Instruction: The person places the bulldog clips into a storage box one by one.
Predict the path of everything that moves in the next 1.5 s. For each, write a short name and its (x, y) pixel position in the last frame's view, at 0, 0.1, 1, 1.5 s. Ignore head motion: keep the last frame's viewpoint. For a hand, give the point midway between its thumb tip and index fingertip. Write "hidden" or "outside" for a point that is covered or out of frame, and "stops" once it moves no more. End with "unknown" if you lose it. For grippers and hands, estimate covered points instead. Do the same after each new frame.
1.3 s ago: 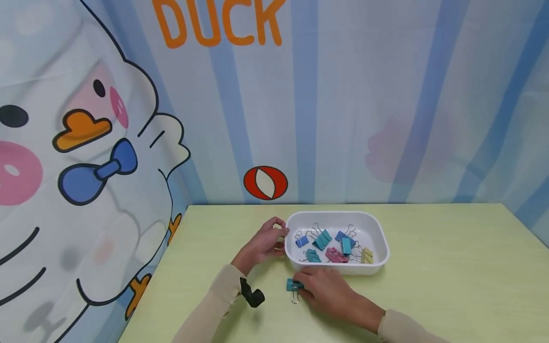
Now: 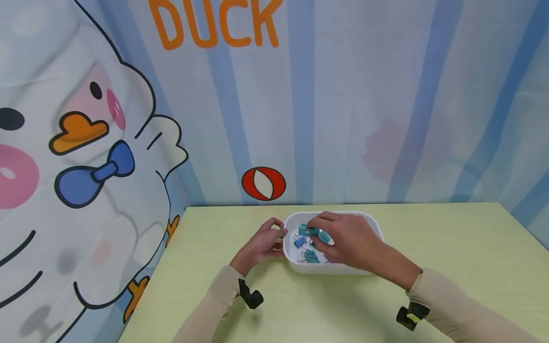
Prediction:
teal bulldog clip: (308, 231) (313, 221) (320, 239) (320, 239)
right hand: (306, 230) (310, 222) (323, 208) (322, 220)

